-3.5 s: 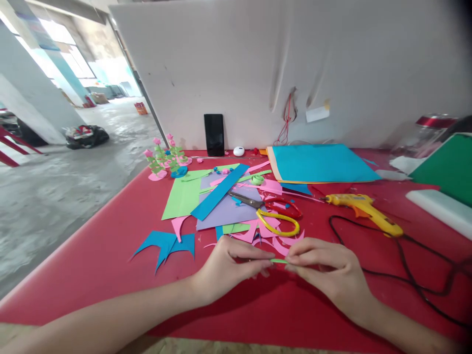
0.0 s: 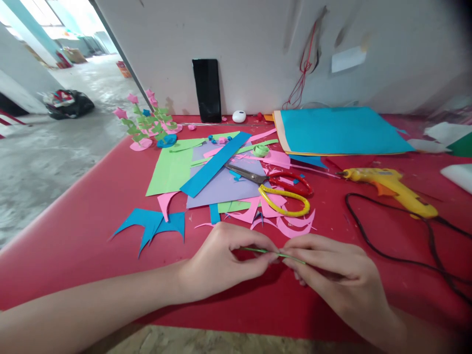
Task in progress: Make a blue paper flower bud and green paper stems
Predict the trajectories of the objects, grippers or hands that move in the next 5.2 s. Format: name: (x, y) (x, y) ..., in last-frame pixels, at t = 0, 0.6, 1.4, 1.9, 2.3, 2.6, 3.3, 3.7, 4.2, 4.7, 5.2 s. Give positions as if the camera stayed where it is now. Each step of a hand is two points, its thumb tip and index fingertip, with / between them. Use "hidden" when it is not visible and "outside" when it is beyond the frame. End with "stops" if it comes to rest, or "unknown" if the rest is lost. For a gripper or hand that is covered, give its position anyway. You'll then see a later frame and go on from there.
narrow folded green paper strip: (274, 253) (273, 253) (281, 252) (274, 247) (273, 251) (274, 251) (278, 244) (276, 246) (272, 245) (274, 247) (272, 240)
left hand: (269, 255)/(277, 260) (274, 260)/(283, 265) (274, 254)/(282, 258) (277, 257)/(285, 252) (274, 258)/(282, 255) (272, 257)/(280, 256) (272, 248)/(278, 262) (268, 246)/(276, 255) (266, 246)/(274, 255) (266, 248)/(274, 258) (266, 241)/(271, 249)
right hand: (292, 260)/(280, 263) (292, 258)/(281, 260) (291, 256)/(284, 259) (302, 255)/(295, 255) (298, 257)/(292, 260) (295, 255)/(288, 259) (295, 242)/(291, 239) (291, 243)/(288, 246) (286, 245)/(285, 245) (285, 245)/(282, 249) (296, 230)/(296, 251)

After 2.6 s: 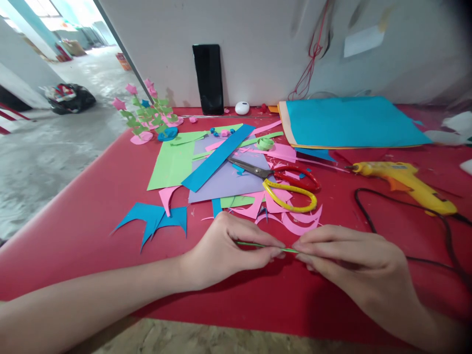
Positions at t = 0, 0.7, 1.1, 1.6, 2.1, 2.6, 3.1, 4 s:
narrow folded green paper strip: (280, 249) (285, 241) (282, 243) (279, 242) (280, 244) (278, 237) (283, 243) (282, 243)
left hand: (278, 254)/(288, 253) (279, 245)/(285, 260) (274, 243)/(282, 252) (272, 243)/(280, 252) (272, 245)/(280, 255) (272, 237)/(277, 246) (276, 247)/(282, 254) (275, 246)/(279, 258)
right hand: (303, 253)/(297, 258) (303, 239)/(299, 236) (300, 240)/(296, 243) (294, 242)/(292, 242) (293, 242)/(290, 246) (304, 227)/(304, 249) (296, 248)/(289, 239) (302, 237)/(310, 273)

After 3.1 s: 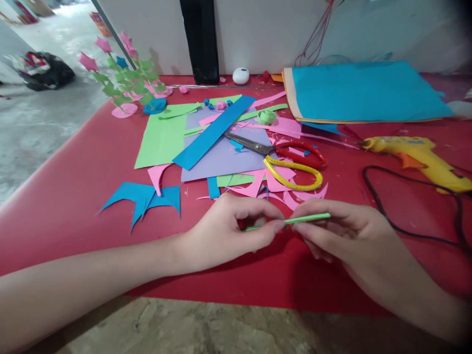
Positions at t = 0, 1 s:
right hand: (303, 226)/(293, 217) (310, 214)/(318, 252)

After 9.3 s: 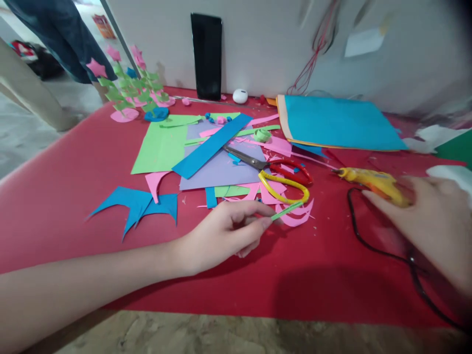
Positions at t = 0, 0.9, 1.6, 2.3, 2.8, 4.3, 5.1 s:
narrow folded green paper strip: (275, 216) hidden hidden hidden (317, 243) (315, 284) (274, 233)

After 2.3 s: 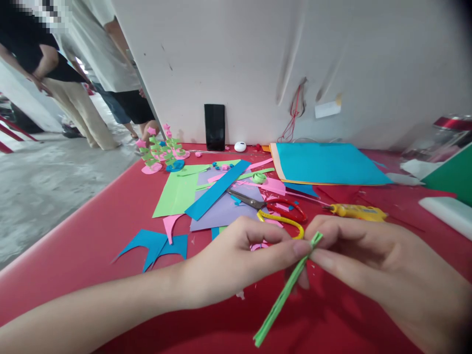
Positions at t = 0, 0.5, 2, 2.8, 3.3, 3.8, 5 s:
narrow folded green paper strip: (288, 289) (276, 272) (272, 298) (252, 266) (251, 268) (252, 270) (246, 269)
left hand: (311, 243)/(303, 285) (302, 238)/(291, 276) (287, 252)/(316, 246) (284, 244)/(302, 242) (287, 245)/(304, 245) (296, 253)/(302, 248) (286, 269)/(304, 271)
right hand: (304, 254)/(305, 270) (301, 246)/(298, 251) (306, 248)/(303, 257) (307, 239)/(303, 239) (308, 239)/(302, 244) (299, 245)/(302, 262) (301, 261)/(302, 273)

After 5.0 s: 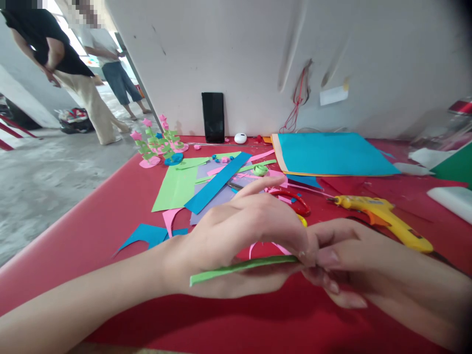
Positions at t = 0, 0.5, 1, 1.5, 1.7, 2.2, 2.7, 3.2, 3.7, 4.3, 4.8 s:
narrow folded green paper strip: (247, 265) (271, 232) (275, 220) (273, 221) (278, 235) (293, 237) (280, 222) (272, 214) (273, 212) (287, 182) (272, 191)
left hand: (293, 266)/(314, 269) (308, 264)/(315, 229) (299, 241)/(318, 249) (293, 243)/(305, 255) (289, 257)/(284, 280) (298, 264)/(306, 278) (313, 246)/(313, 267) (298, 235)/(307, 255) (300, 232)/(305, 252) (284, 222)/(307, 222) (300, 231)/(314, 241)
right hand: (309, 257)/(310, 270) (332, 254)/(342, 276) (325, 248)/(331, 267) (318, 256)/(329, 277) (307, 256)/(318, 283) (300, 264)/(329, 293) (306, 253)/(331, 280) (305, 242)/(312, 266) (302, 244)/(312, 268) (315, 240)/(305, 262) (297, 241)/(289, 273)

